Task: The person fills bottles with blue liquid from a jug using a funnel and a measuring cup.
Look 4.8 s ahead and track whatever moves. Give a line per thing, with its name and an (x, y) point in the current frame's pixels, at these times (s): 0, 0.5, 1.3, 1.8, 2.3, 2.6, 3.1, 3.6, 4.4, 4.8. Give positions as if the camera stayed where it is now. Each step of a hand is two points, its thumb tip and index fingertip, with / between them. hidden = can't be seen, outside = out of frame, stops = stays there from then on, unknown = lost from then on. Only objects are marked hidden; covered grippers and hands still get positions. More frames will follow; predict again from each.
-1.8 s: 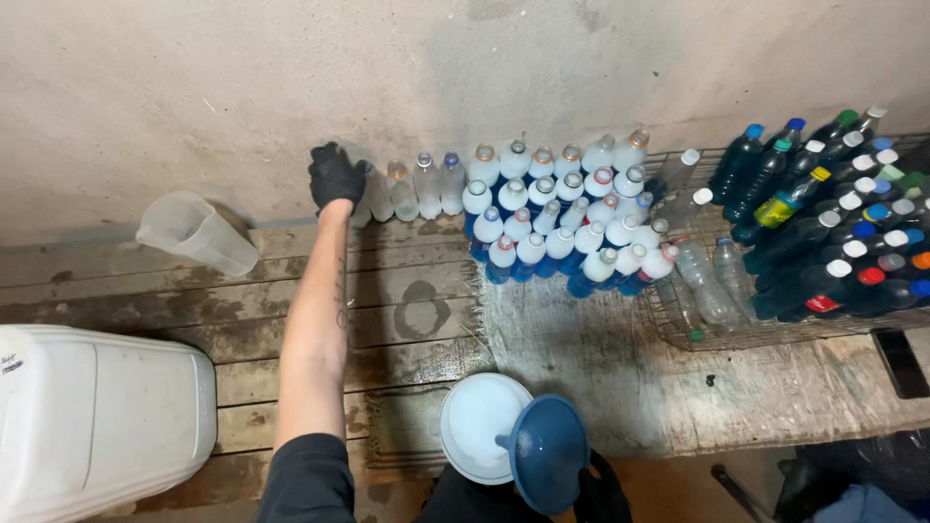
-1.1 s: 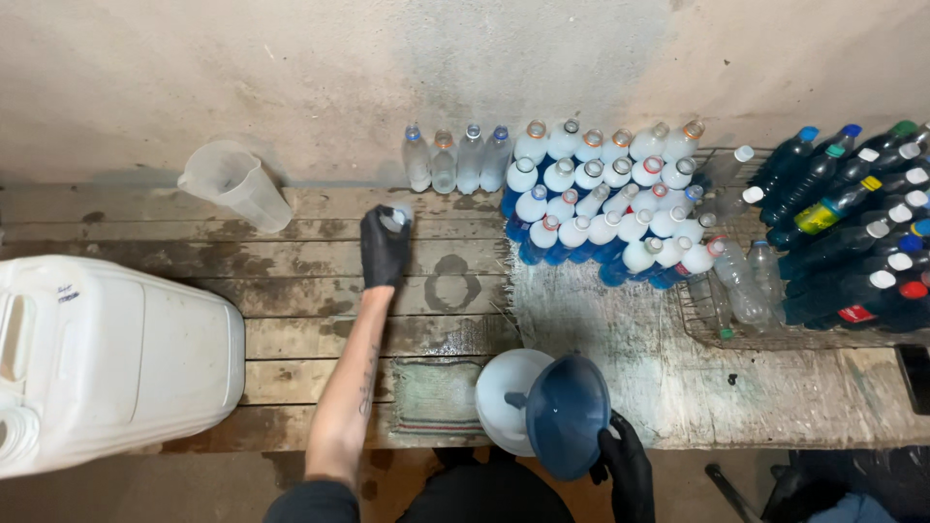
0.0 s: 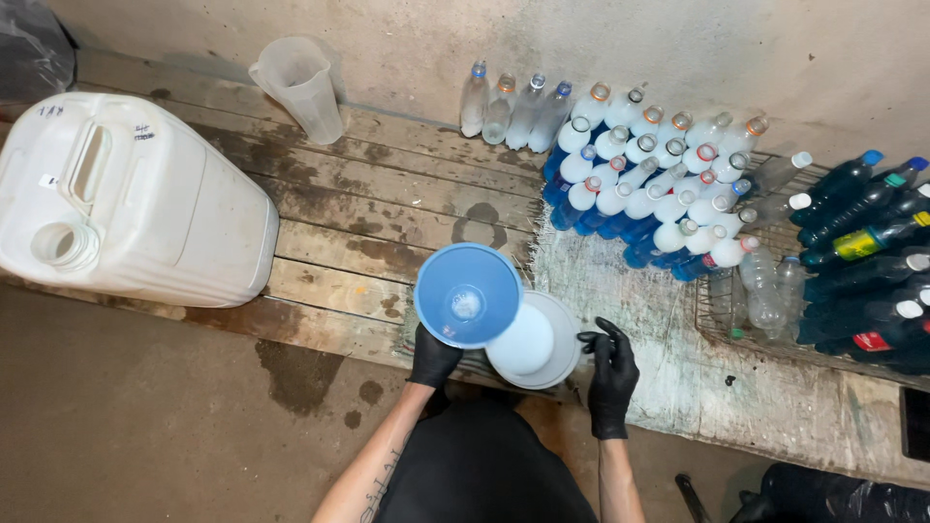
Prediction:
blue plastic funnel: (468, 296) (461, 292) (473, 305) (484, 310) (478, 312) (479, 314) (488, 309) stops
wide translucent measuring jug: (532, 341) (532, 338) (608, 338) (581, 333) (580, 326) (585, 327) (584, 330) (581, 335) stops
left hand: (470, 326)/(457, 303) (459, 320)/(446, 295) (462, 323)/(458, 303) (475, 334)/(475, 331) (475, 335)/(472, 336) (473, 333)/(472, 339) (474, 338)/(478, 337) (474, 336)/(477, 330) stops
right hand: (605, 337)/(598, 320) (626, 341)/(593, 356) (760, 310)/(735, 325) (708, 257)/(662, 284) (681, 255)/(662, 277) (701, 243)/(663, 277) (689, 248)/(663, 275) (684, 246)/(661, 273) (677, 243)/(681, 303) (677, 242)/(677, 298)

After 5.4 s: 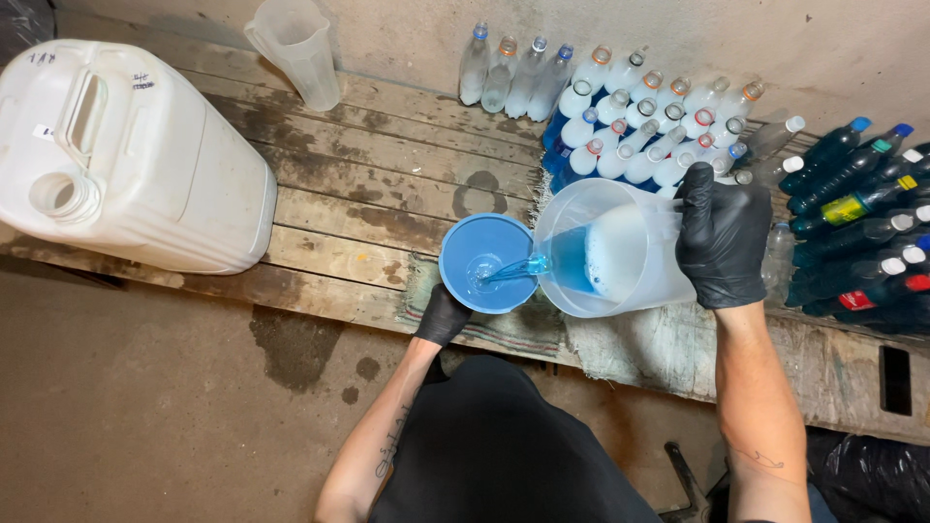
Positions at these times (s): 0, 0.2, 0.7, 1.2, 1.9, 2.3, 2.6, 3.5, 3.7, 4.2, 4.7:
blue plastic funnel: (488, 264) (489, 268) (486, 263) (489, 271) (526, 278) (597, 317) (591, 331) (586, 333) (584, 330) (596, 319) (538, 270)
wide translucent measuring jug: (609, 248) (609, 245) (615, 279) (556, 304) (548, 303) stops
clear plastic bottle with pale blue neck ring: hidden hidden hidden hidden hidden (521, 239) (596, 215) (640, 190) stops
clear plastic bottle with blue neck ring: (472, 67) (472, 67) (472, 67) (472, 67) (472, 67) (472, 67) (472, 67) (472, 67) (476, 73) (470, 131) (461, 269)
left hand: (477, 294)/(479, 278) (477, 296)/(476, 284) (479, 289)/(475, 283) (473, 295)/(472, 286) (478, 291)/(482, 275) (516, 246)/(526, 226) (593, 217)/(601, 203) (533, 76)/(526, 39) (479, 79)/(476, 34) (479, 128)/(469, 109) (482, 262)/(467, 242)
right hand: (698, 167)/(702, 235) (725, 165)/(681, 207) (743, 274)/(691, 287) (631, 297)/(601, 303) (566, 284)/(565, 276) (626, 345)/(617, 343) (617, 357)/(600, 364) (612, 359)/(594, 366) (607, 355)/(592, 375) (627, 340)/(615, 332) (577, 288)/(573, 278)

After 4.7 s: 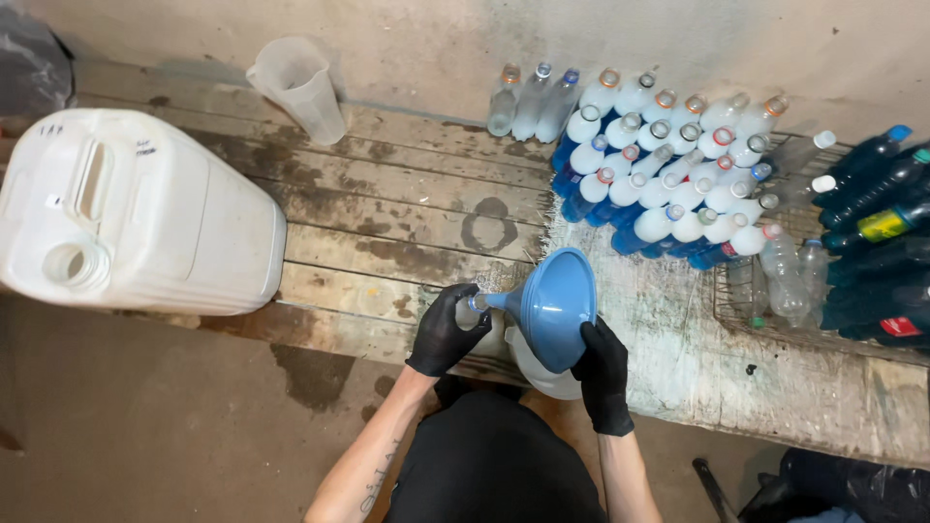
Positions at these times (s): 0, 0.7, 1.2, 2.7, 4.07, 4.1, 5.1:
blue plastic funnel: (551, 308) (478, 309) (490, 298) (506, 317) (509, 308) stops
wide translucent measuring jug: (546, 372) (546, 372) (566, 351) (600, 348) (615, 342) (615, 342) (608, 338)
left hand: (491, 306)/(475, 287) (490, 321)/(481, 302) (489, 323)/(485, 307) (495, 335)/(490, 319) (497, 335)/(495, 326) stops
right hand: (592, 327)/(588, 315) (669, 340)/(651, 333) (664, 326)/(626, 342) (678, 244)/(678, 296) (684, 236)/(685, 292) (684, 236)/(686, 291) (667, 233)/(672, 281)

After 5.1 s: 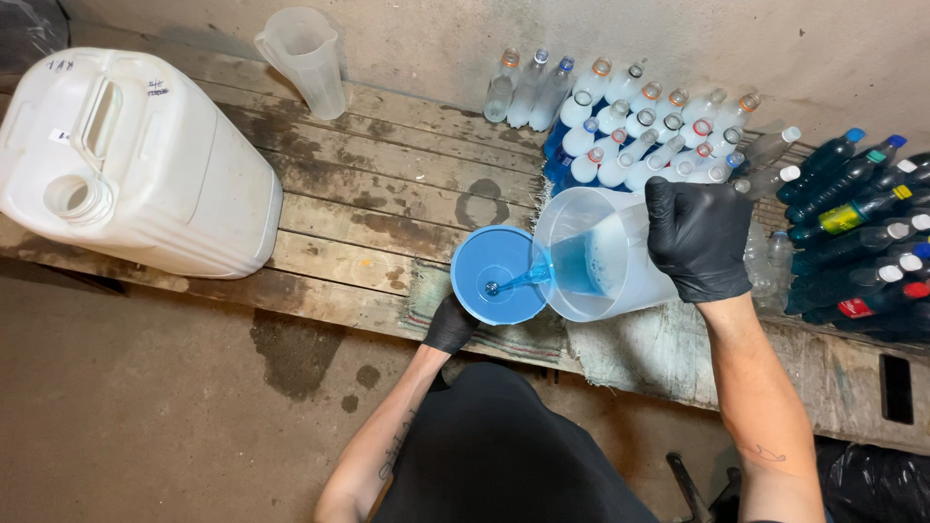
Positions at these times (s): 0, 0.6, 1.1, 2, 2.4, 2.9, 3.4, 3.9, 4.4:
blue plastic funnel: (500, 275) (497, 275) (496, 274) (494, 275) (494, 275) (493, 276) (489, 281) (483, 264) (492, 262)
wide translucent measuring jug: (603, 254) (599, 252) (598, 252) (596, 252) (592, 250) (592, 248) (606, 258) (587, 298) (568, 308)
left hand: (485, 304)/(484, 299) (483, 304)/(482, 299) (482, 299)/(484, 296) (481, 298)/(483, 294) (483, 298)/(484, 297) (484, 293)/(483, 291) (483, 311)/(481, 291) (482, 286)/(481, 271) (504, 275)/(500, 243)
right hand: (655, 175)/(658, 224) (651, 176)/(654, 225) (650, 172)/(652, 225) (636, 167)/(650, 226) (630, 169)/(645, 224) (633, 169)/(646, 223) (733, 194)/(686, 228) (682, 295)/(640, 306) (644, 295)/(608, 312)

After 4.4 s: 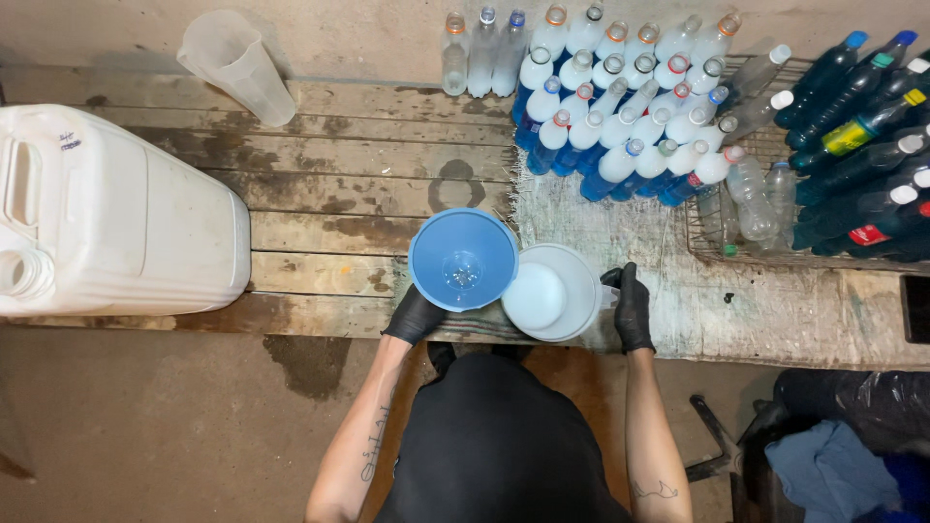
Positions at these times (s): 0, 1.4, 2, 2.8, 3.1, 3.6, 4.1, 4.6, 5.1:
blue plastic funnel: (462, 260) (587, 324) (576, 337) (537, 241) (484, 256) (445, 267) (446, 266) (461, 273) (459, 271)
wide translucent measuring jug: (552, 292) (549, 290) (549, 290) (549, 290) (549, 290) (550, 298) (589, 256) (522, 261) (515, 262)
clear plastic bottle with orange neck ring: (455, 58) (455, 58) (458, 47) (456, 206) hidden hidden hidden hidden hidden
left hand: (477, 273)/(468, 238) (598, 162)/(604, 135) (470, 46)/(455, 6) (478, 217)/(452, 183) (470, 266)/(451, 246) (449, 293)/(438, 275) (439, 290)/(432, 265) (461, 298)/(455, 284) (457, 298)/(453, 286)
right hand: (632, 264)/(598, 285) (618, 344)/(596, 361) (602, 361)/(585, 361) (568, 262)/(559, 288) (543, 277)/(529, 263) (637, 284)/(598, 283) (716, 218)/(665, 240) (593, 176)/(591, 210) (505, 197)/(541, 201)

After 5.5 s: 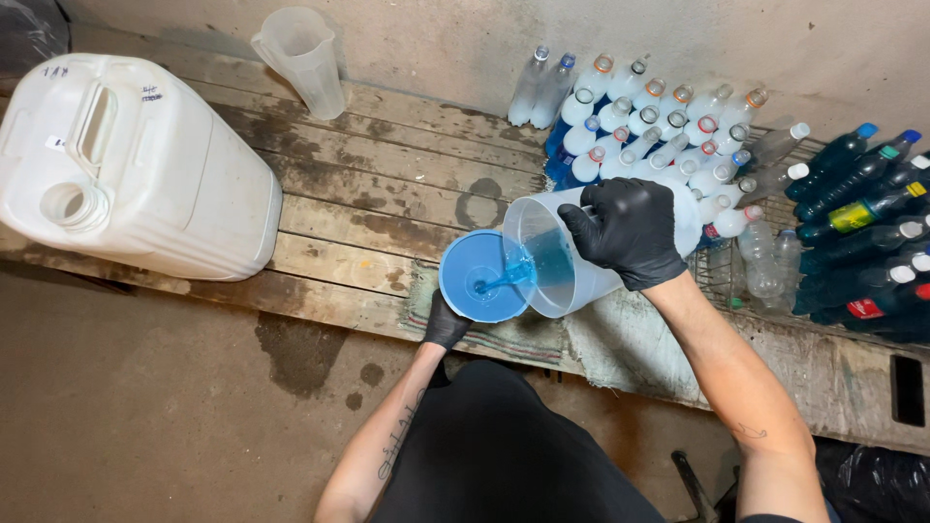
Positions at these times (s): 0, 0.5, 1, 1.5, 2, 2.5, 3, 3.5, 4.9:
wide translucent measuring jug: (589, 247) (589, 248) (592, 245) (592, 243) (591, 241) (589, 238) (584, 236) (578, 237) (645, 278)
right hand: (558, 204)/(588, 213) (548, 207)/(583, 212) (542, 208)/(579, 212) (540, 204)/(578, 209) (537, 206)/(576, 210) (530, 207)/(568, 209) (517, 215)/(559, 213) (508, 220)/(551, 215) (775, 271)/(743, 302)

